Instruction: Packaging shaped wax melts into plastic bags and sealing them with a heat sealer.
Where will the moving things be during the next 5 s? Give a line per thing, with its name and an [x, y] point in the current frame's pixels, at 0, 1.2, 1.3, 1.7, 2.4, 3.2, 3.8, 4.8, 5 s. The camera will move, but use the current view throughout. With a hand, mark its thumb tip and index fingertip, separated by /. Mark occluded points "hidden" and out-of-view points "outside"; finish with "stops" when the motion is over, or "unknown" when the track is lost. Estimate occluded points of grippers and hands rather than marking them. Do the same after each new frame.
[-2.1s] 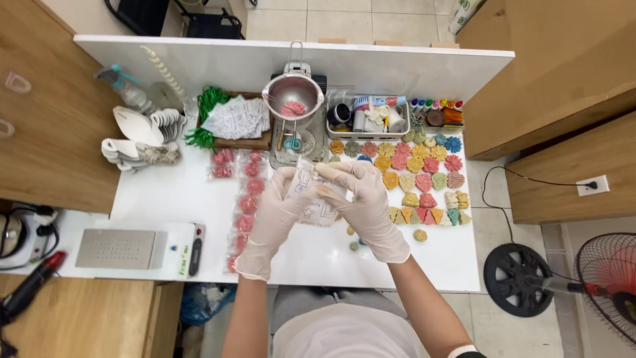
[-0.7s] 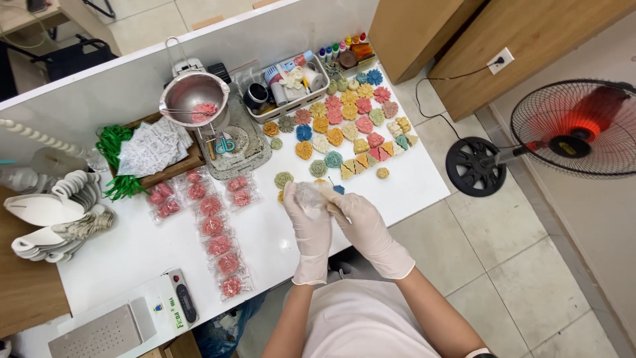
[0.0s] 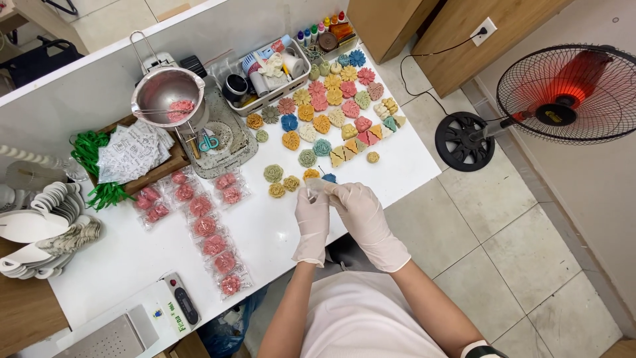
printed clear plastic bag: [319, 189] [294, 172] [293, 170] [290, 166] [311, 156] [295, 156] [273, 166] [236, 158] [233, 158]
pink daisy wax melt: [366, 76] [366, 76] [366, 76] [366, 76] [366, 76] [366, 76] [377, 69] [271, 177] [264, 176]
left hand: [324, 191]/[323, 187] [286, 181]/[268, 152] [291, 181]/[267, 154] [301, 170]/[265, 159] [290, 155]/[295, 147] [281, 143]/[285, 137] [254, 158]/[260, 147] [210, 158]/[195, 139] [206, 166]/[193, 138]
right hand: [330, 201]/[327, 189] [305, 166]/[307, 161] [303, 163]/[304, 158] [298, 163]/[297, 156] [319, 143]/[319, 136] [367, 84]/[363, 76] [376, 72]/[382, 54] [277, 180]/[283, 168] [275, 182]/[276, 166]

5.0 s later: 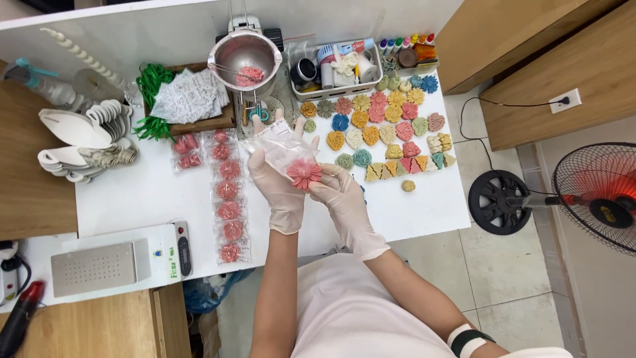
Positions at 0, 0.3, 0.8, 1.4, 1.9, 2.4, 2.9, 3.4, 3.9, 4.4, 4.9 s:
printed clear plastic bag: [284, 149] [283, 151] [298, 150] [309, 153] [323, 175] [319, 174] [327, 172] [315, 164] [322, 174] [318, 164] [325, 164]
pink daisy wax melt: [303, 173] [303, 170] [313, 160] [320, 148] [315, 167] [318, 175] hidden hidden hidden hidden hidden
left hand: [258, 150]/[254, 116] [253, 153]/[262, 119] [271, 146]/[286, 121] [296, 153]/[311, 144] [308, 159]/[315, 152] [304, 161]/[315, 159] [282, 180]/[323, 163] [295, 161]/[308, 158] [299, 167]/[307, 151] [295, 163]/[263, 119] [314, 167]/[314, 146]
right hand: [313, 185]/[318, 168] [311, 190]/[322, 168] [325, 171]/[328, 162] [315, 167]/[341, 139] [316, 184]/[329, 148] [334, 165]/[339, 138] [349, 134]/[348, 130] [346, 150]/[343, 118] [358, 151]/[351, 153] [337, 160]/[334, 148] [339, 160]/[331, 137]

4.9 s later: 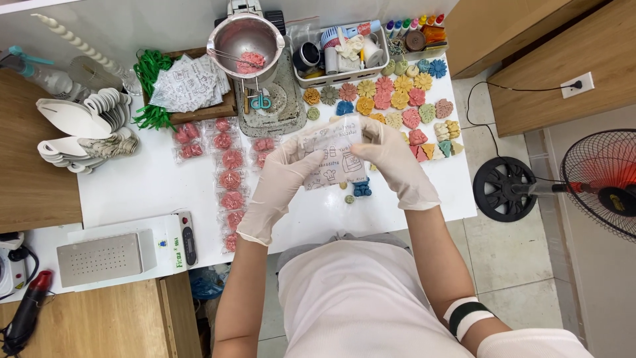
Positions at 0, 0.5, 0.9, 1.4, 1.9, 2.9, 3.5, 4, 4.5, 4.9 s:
printed clear plastic bag: [332, 152] [341, 172] [335, 174] [334, 180] [321, 197] [194, 170] [200, 167] stops
pink daisy wax melt: hidden hidden hidden [336, 176] [321, 196] [194, 170] [200, 167] stops
left hand: [320, 155]/[320, 133] [329, 163]/[334, 151] [318, 164]/[324, 157] [315, 181]/[331, 173] [319, 197]/[323, 185] [196, 168]/[193, 174] [208, 169]/[186, 177] [228, 93]/[199, 73] [232, 94]/[214, 90] [204, 81]/[203, 85]
right hand: [346, 148]/[339, 123] [347, 161]/[343, 148] [362, 199]/[336, 160] [345, 175]/[338, 167] [326, 190]/[321, 159] [320, 177]/[318, 169] [318, 176]/[317, 169] [320, 174]/[318, 169] [317, 167]/[314, 166] [319, 165]/[315, 163]

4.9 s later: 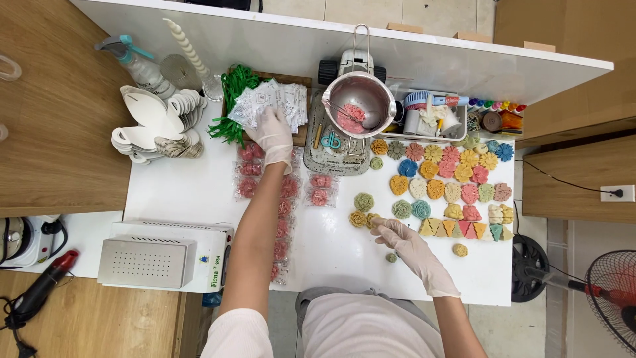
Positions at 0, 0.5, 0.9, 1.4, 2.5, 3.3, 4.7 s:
printed clear plastic bag: [266, 104] [289, 181] [374, 227] [425, 250] [418, 270] [424, 267] [428, 215]
left hand: [279, 110]/[277, 113] [260, 141]/[272, 150] [385, 242]/[377, 203] [418, 249]/[424, 221] [421, 254]/[410, 243] [433, 263]/[420, 240] [419, 224]/[397, 191]
right hand: [382, 230]/[373, 223] [360, 219]/[357, 201] [388, 238]/[401, 214] [466, 231]/[458, 219] [433, 251]/[427, 236] [444, 268]/[442, 252] [438, 250]/[446, 238]

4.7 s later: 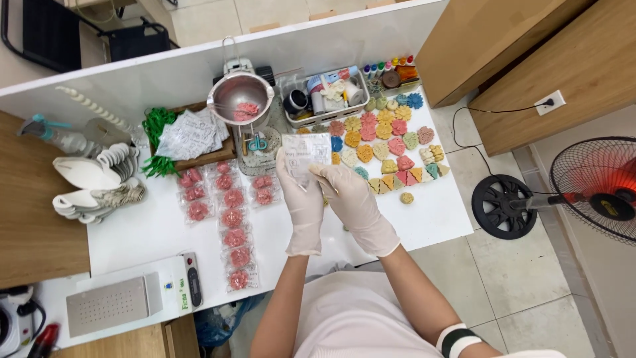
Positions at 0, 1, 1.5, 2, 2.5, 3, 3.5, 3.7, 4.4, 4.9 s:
printed clear plastic bag: [307, 157] [305, 167] [307, 173] [307, 170] [316, 172] [315, 182] [311, 180] [307, 171] [315, 164] [303, 153]
pink blossom wax melt: [399, 127] [399, 127] [399, 127] [399, 127] [399, 127] [399, 127] [399, 127] [399, 127] [408, 124] [383, 173]
left hand: [314, 171]/[282, 150] [299, 166]/[276, 133] [301, 170]/[286, 143] [297, 168]/[290, 154] [309, 187]/[317, 155] [310, 168]/[295, 155] [303, 159]/[308, 154] [295, 156]/[305, 149] [301, 149]/[313, 143] [285, 140]/[297, 134]
right hand: [320, 181]/[316, 167] [303, 170]/[309, 149] [306, 169]/[315, 165] [313, 169]/[323, 172] [322, 166]/[332, 163] [319, 170]/[328, 167] [346, 163]/[346, 148] [406, 126]/[415, 116] [403, 128]/[418, 119] [387, 171]/[386, 157]

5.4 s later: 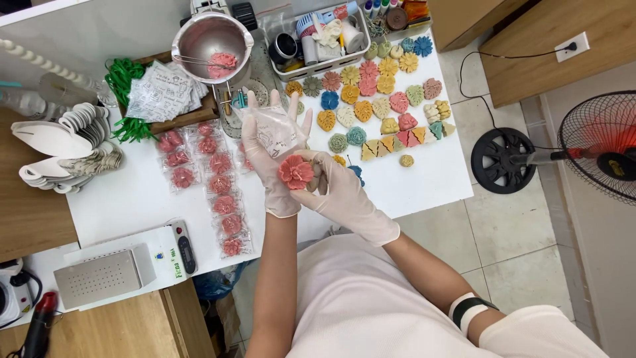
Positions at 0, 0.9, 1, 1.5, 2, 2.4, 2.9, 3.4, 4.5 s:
printed clear plastic bag: [274, 131] [254, 142] [253, 141] [254, 134] [262, 132] [262, 131] [258, 127] [272, 126] [334, 195]
pink blossom wax melt: [295, 172] [298, 167] [297, 166] [299, 158] [302, 156] [301, 153] [298, 158] [293, 151] [326, 192]
left hand: [250, 118]/[249, 93] [235, 148]/[217, 100] [239, 150]/[216, 100] [230, 150]/[225, 94] [225, 142]/[236, 93] [229, 138]/[240, 95] [243, 126]/[229, 94] [257, 133]/[274, 119] [318, 184]/[331, 186]
right hand: [294, 194]/[300, 156] [286, 195]/[300, 155] [285, 194]/[302, 152] [289, 187]/[300, 148] [295, 182]/[308, 144] [292, 178]/[307, 142] [291, 180]/[303, 150] [297, 178]/[310, 146] [346, 212]/[344, 182]

